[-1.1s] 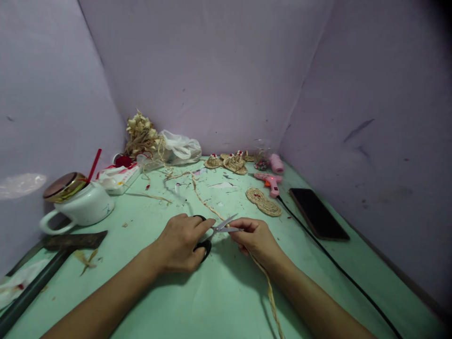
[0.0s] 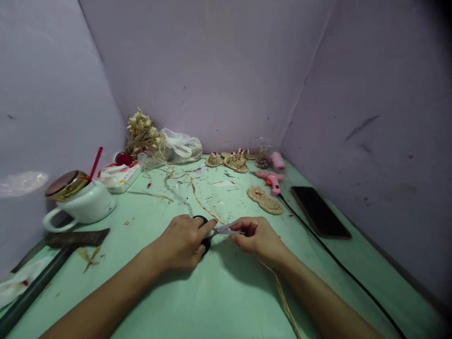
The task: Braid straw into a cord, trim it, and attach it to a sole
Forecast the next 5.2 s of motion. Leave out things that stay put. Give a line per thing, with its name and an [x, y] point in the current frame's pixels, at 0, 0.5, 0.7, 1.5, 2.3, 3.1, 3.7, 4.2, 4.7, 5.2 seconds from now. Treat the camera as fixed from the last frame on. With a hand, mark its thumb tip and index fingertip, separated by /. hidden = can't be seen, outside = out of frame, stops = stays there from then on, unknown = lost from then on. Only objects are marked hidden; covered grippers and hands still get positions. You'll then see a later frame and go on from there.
black-handled scissors: [214, 232] [214, 233] [214, 233] [206, 214] [204, 211] [198, 206] [210, 218] [213, 221] [212, 225] [207, 212]
braided straw cord: [231, 230] [231, 231] [230, 231] [231, 224] [240, 214] [216, 239] [232, 214] [233, 221] stops
left hand: [200, 246]/[216, 225] [198, 246]/[216, 228] [198, 246]/[216, 228] [201, 232]/[211, 220] [201, 226]/[205, 216] [210, 216]/[203, 204] [200, 234]/[211, 214] [202, 237]/[213, 214] [199, 237]/[213, 216] [199, 227]/[210, 214]
right hand: [230, 240]/[223, 234] [230, 242]/[222, 235] [229, 241]/[222, 236] [229, 228]/[233, 230] [239, 216]/[239, 217] [215, 245]/[215, 250] [234, 218]/[232, 216] [232, 222]/[231, 217] [230, 224]/[228, 220] [233, 223]/[230, 221]

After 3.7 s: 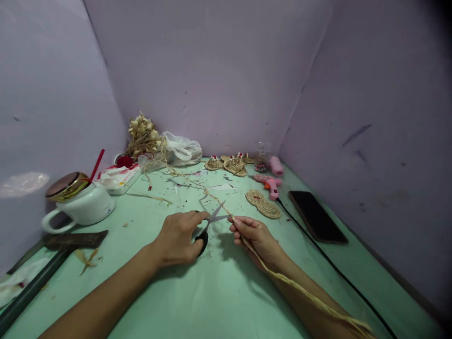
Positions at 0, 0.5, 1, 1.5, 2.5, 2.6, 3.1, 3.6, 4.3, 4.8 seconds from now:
black-handled scissors: [209, 221] [212, 225] [211, 228] [206, 215] [209, 224] [209, 223] [209, 221] [210, 225] [199, 208] [202, 212]
braided straw cord: [231, 218] [232, 224] [231, 227] [232, 225] stops
left hand: [199, 237]/[210, 217] [201, 240]/[212, 217] [197, 240]/[212, 219] [198, 230]/[209, 217] [195, 234]/[210, 216] [195, 234]/[210, 218] [199, 235]/[209, 214] [197, 238]/[211, 215] [196, 222]/[201, 209] [196, 226]/[204, 212]
right hand: [233, 221]/[231, 219] [231, 226]/[230, 220] [229, 228]/[227, 224] [232, 226]/[229, 225] [231, 225]/[227, 224] [231, 227]/[227, 223] [232, 220]/[226, 218] [229, 224]/[226, 229] [231, 237]/[225, 225] [228, 224]/[225, 225]

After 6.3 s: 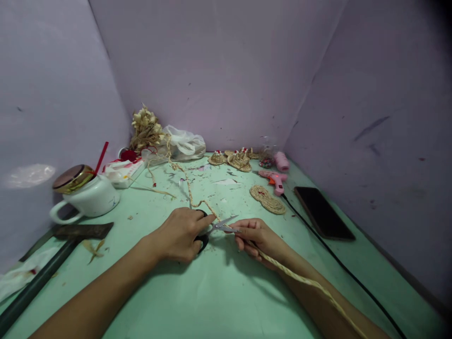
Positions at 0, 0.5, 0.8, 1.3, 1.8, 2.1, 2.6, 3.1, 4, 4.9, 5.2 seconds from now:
black-handled scissors: [213, 226] [213, 228] [214, 231] [206, 211] [199, 203] [211, 209] [208, 205] [190, 196] [206, 204] [215, 222] [215, 222]
braided straw cord: [232, 231] [232, 230] [230, 233] [228, 225] [220, 235] [221, 251] [218, 267] [218, 236] [219, 230] [235, 222] [234, 225]
left hand: [197, 241]/[216, 221] [195, 242]/[214, 231] [197, 246]/[214, 229] [198, 225]/[207, 220] [212, 210]/[202, 199] [220, 220]/[213, 207] [215, 214]/[209, 203] [204, 203]/[195, 192] [218, 210]/[210, 202] [201, 232]/[216, 214] [202, 232]/[216, 215]
right hand: [233, 230]/[224, 230] [233, 231]/[224, 232] [230, 237]/[222, 238] [231, 228]/[227, 231] [221, 240]/[220, 243] [216, 255]/[221, 262] [213, 277]/[222, 298] [218, 242]/[216, 246] [216, 235]/[215, 240] [237, 227]/[231, 220] [236, 233]/[228, 221]

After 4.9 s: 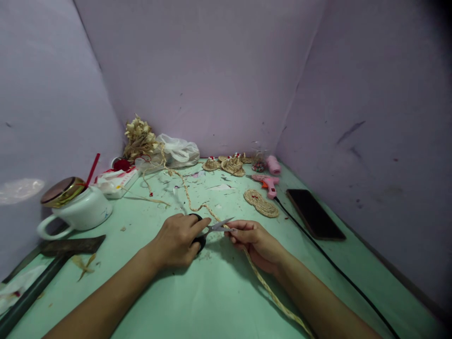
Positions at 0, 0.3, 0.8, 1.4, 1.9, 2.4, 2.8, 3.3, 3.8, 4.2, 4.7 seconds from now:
black-handled scissors: [210, 229] [210, 229] [209, 230] [198, 212] [206, 222] [205, 223] [203, 222] [194, 209] [183, 210] [192, 213] [200, 217]
braided straw cord: [228, 229] [227, 231] [229, 233] [227, 226] [229, 225] [229, 224] [231, 223] [230, 223] [214, 253] [213, 252] [211, 245]
left hand: [195, 240]/[210, 221] [196, 240]/[210, 222] [192, 241]/[211, 223] [194, 230]/[203, 215] [194, 237]/[206, 216] [192, 233]/[205, 214] [189, 230]/[204, 213] [195, 220]/[198, 207] [195, 211]/[189, 204] [205, 223]/[197, 208] [217, 227]/[203, 210]
right hand: [229, 233]/[225, 227] [229, 239]/[221, 227] [228, 237]/[223, 234] [229, 229]/[224, 228] [229, 232]/[225, 224] [228, 229]/[226, 224] [228, 228]/[226, 222] [228, 230]/[226, 224] [215, 267]/[218, 258] [213, 260]/[210, 260] [205, 249]/[209, 257]

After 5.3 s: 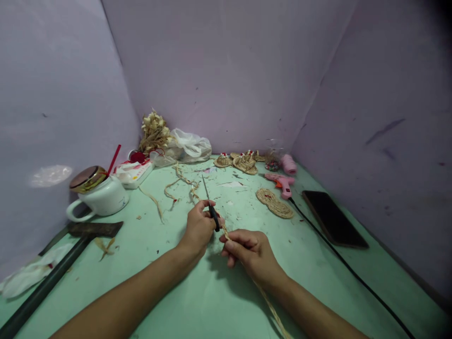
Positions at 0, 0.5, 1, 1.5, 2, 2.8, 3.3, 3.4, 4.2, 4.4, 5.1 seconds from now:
black-handled scissors: [212, 210] [225, 220] [223, 219] [219, 214] [223, 218] [220, 216] [221, 214] [219, 213] [218, 228] stops
braided straw cord: [227, 235] [246, 215] [246, 218] [246, 215] [248, 211] [251, 212] [252, 212] [252, 212] [245, 220] [240, 220] [235, 224]
left hand: [224, 220]/[214, 205] [212, 235]/[224, 216] [208, 229]/[222, 211] [206, 225]/[221, 211] [209, 227]/[222, 209] [205, 225]/[220, 209] [209, 228]/[217, 207] [209, 228]/[217, 208] [209, 197]/[217, 201] [194, 167]/[199, 167] [212, 167]/[200, 180]
right hand: [223, 241]/[219, 243] [242, 220]/[240, 216] [240, 223]/[236, 220] [243, 219]/[237, 215] [247, 217]/[248, 215] [250, 216]/[247, 215] [251, 214]/[249, 212] [250, 214]/[248, 212] [245, 220]/[235, 217] [242, 223]/[233, 221] [237, 227]/[232, 228]

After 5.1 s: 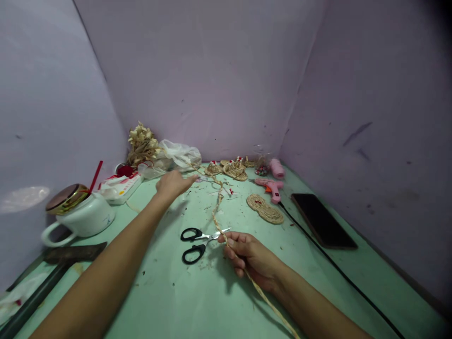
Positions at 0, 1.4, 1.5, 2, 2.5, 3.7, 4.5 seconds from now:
black-handled scissors: [208, 238] [196, 230] [207, 229] [216, 238] [215, 239] [199, 221] [198, 220]
braided straw cord: [224, 236] [231, 229] [233, 228] [233, 230] [233, 230] [213, 256] [215, 252]
left hand: [199, 177]/[187, 191] [186, 255]/[199, 230] [197, 254]/[208, 229] [205, 254]/[215, 232] [200, 253]/[215, 238] [214, 229]/[205, 216] [210, 225]/[203, 213]
right hand: [224, 240]/[220, 241] [230, 231]/[231, 231] [232, 229]/[233, 229] [233, 234]/[235, 237] [232, 232]/[233, 234] [210, 265]/[214, 267] [215, 258]/[208, 256]

